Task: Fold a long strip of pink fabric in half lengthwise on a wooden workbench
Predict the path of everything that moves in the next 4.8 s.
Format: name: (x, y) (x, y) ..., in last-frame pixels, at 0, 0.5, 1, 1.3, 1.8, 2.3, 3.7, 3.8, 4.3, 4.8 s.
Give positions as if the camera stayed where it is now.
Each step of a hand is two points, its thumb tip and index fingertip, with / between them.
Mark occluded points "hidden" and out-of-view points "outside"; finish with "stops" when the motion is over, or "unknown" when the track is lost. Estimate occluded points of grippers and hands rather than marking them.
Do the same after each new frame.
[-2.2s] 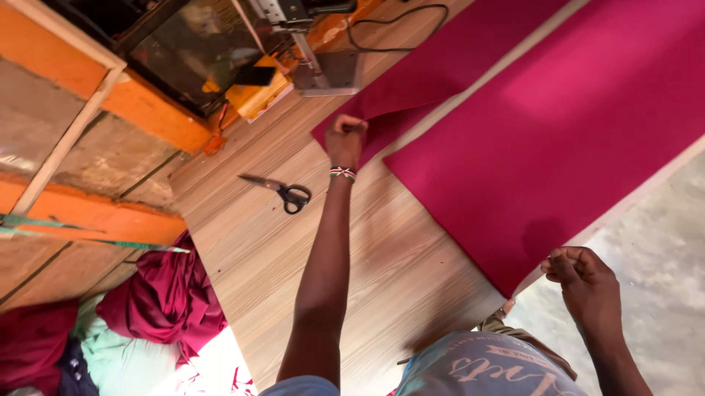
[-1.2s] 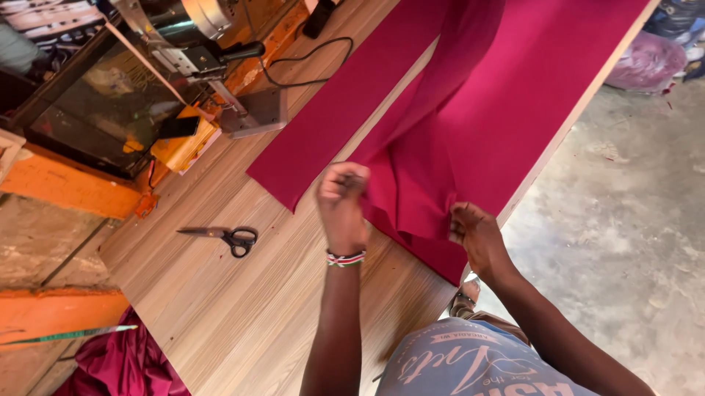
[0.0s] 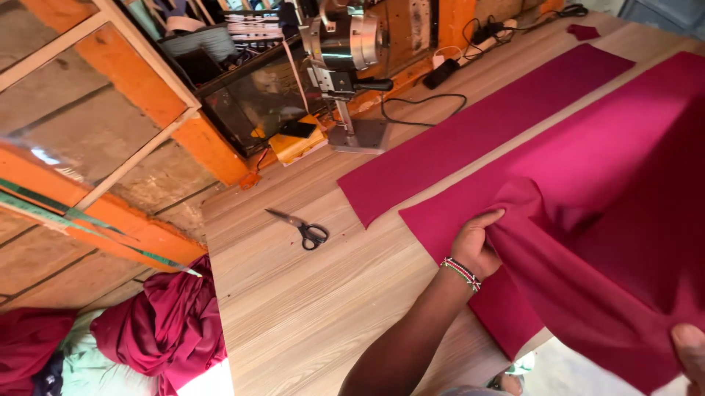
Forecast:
pink fabric panel: (617, 247) (649, 234) (657, 224) (622, 211) (545, 232) (533, 234) (524, 237) (526, 238) (521, 246) (523, 235)
left hand: (504, 211)/(502, 209) (465, 203)/(469, 201) (449, 202)/(449, 200) (431, 201)/(425, 204) (417, 199)/(413, 198) (409, 202)/(408, 201) (407, 211)/(406, 209) stops

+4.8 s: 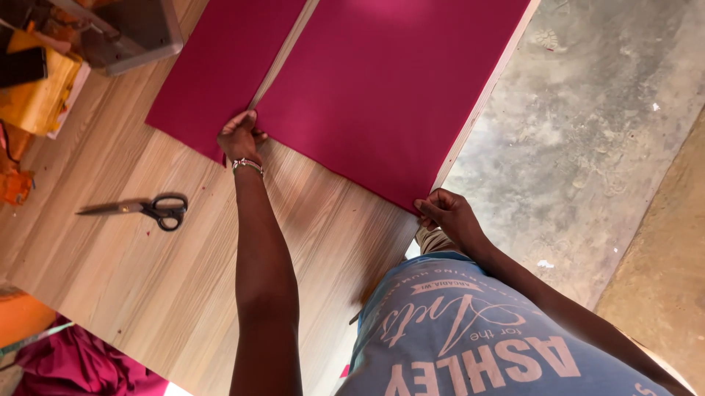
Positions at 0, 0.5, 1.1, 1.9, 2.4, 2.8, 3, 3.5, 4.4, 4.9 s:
pink fabric panel: (386, 88) (392, 77) (401, 53) (407, 25) (389, 36) stops
pink fabric panel: (226, 72) (226, 72) (226, 72) (226, 72) (226, 72) (211, 16) (220, 21) outside outside (412, 59)
left hand: (255, 112)/(253, 112) (252, 114)/(247, 113) (290, 98)/(268, 90) (389, 126)/(360, 95) (237, 141)/(219, 132) (221, 141)/(223, 139) (226, 142)/(222, 142) (209, 114)/(209, 112) (383, 129)/(383, 125) (281, 155)/(282, 152)
right hand: (415, 204)/(422, 210) (416, 205)/(421, 211) (411, 204)/(418, 217) (468, 114)/(470, 113) (479, 109)/(481, 106) (466, 101)/(466, 99) (454, 113)/(453, 109) (426, 128)/(426, 121) (427, 130)/(421, 145) (460, 175)/(456, 185)

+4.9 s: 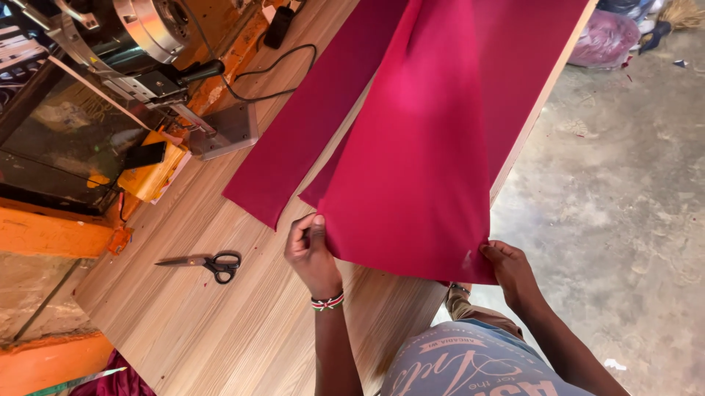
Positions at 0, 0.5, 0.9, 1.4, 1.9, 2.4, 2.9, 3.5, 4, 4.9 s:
pink fabric panel: (419, 148) (430, 157) (435, 141) (430, 138) (438, 138) (441, 132) (434, 130) (422, 136) (423, 160) (423, 164)
left hand: (321, 218)/(321, 216) (307, 197)/(306, 198) (318, 199)/(318, 199) (314, 195)/(313, 199) (307, 199)/(304, 203) (307, 202)/(305, 201) (311, 200)/(308, 204) (316, 189)/(316, 194) (312, 189)/(313, 195) (309, 190)/(309, 194)
right hand: (483, 245)/(479, 255) (460, 284)/(463, 298) (456, 277)/(468, 292) (450, 273)/(457, 286) (446, 276)/(453, 283) (448, 271)/(453, 278) (455, 266)/(462, 273) (457, 255)/(464, 267) (452, 260)/(461, 264) (448, 261)/(456, 268)

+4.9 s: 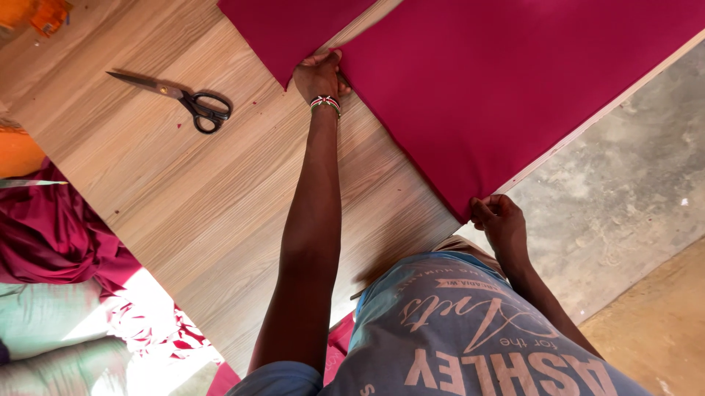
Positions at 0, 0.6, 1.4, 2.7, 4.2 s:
pink fabric panel: (501, 77) (535, 76) (552, 84) (482, 239) (482, 239)
pink fabric panel: (292, 27) (292, 27) (292, 27) outside outside
left hand: (338, 51)/(336, 56) (329, 53)/(326, 57) (276, 60)/(275, 64) (285, 32)/(287, 26) (385, 40)/(393, 40)
right hand: (473, 201)/(477, 210) (463, 197)/(469, 202) (463, 202)/(468, 204) (437, 205)/(431, 189) (416, 24)/(388, 27)

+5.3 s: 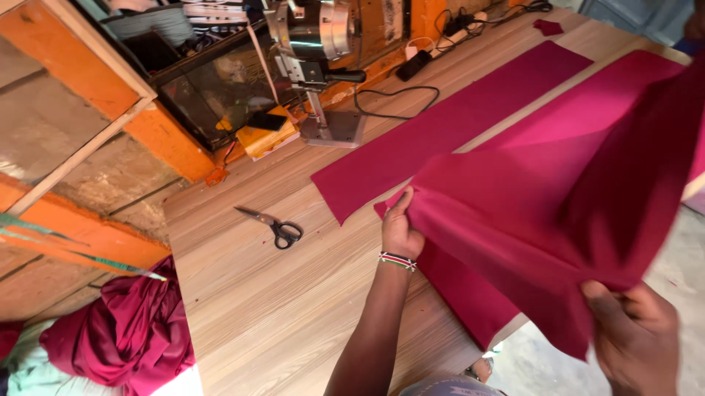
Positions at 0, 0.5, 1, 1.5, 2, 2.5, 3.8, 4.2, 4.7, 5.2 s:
pink fabric panel: (573, 209) (570, 219) (576, 214) (584, 227) (597, 211) (555, 208) (503, 207) (505, 196) (518, 194) (527, 178)
left hand: (414, 188)/(411, 186) (417, 176)/(410, 179) (408, 188)/(399, 193) (403, 205)/(397, 211) (406, 212)/(402, 212) (405, 213)/(399, 216) (375, 197)/(372, 192) (372, 190)/(368, 185) (386, 175)/(381, 170) (389, 164)/(387, 157)
right hand: (589, 286)/(586, 284) (650, 323)/(651, 330) (609, 351)/(605, 372) (603, 363)/(605, 369) (622, 369)/(624, 364) (575, 370)/(577, 383) (524, 351)/(528, 372) (522, 351)/(529, 372) (526, 351)/(535, 373) (550, 348)/(545, 351)

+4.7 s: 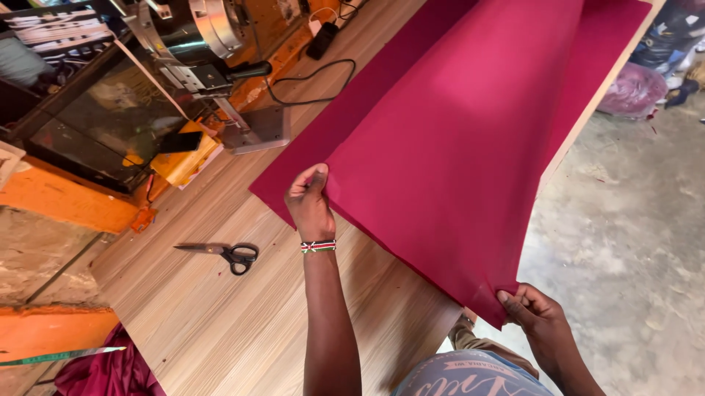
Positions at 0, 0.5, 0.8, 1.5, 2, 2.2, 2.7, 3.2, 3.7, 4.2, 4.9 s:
pink fabric panel: (457, 148) (461, 131) (483, 130) (465, 174) (454, 179) (448, 182) (446, 189) (436, 182) (433, 187) (433, 197) (444, 186)
left hand: (324, 168)/(318, 164) (323, 156)/(319, 150) (325, 177)/(319, 171) (340, 186)/(340, 186) (337, 191)/(336, 192) (335, 193)/(335, 194) (332, 194)/(331, 196) (327, 192)/(326, 194) (327, 194)/(325, 196) stops
right hand: (502, 296)/(515, 313) (522, 285)/(519, 290) (510, 294)/(507, 300) (502, 286)/(503, 288) (482, 293)/(483, 296) (475, 292)/(479, 297) (468, 295)/(473, 301) (462, 293)/(466, 297) (461, 295)/(464, 299) (460, 297)/(464, 300) (456, 298)/(465, 310)

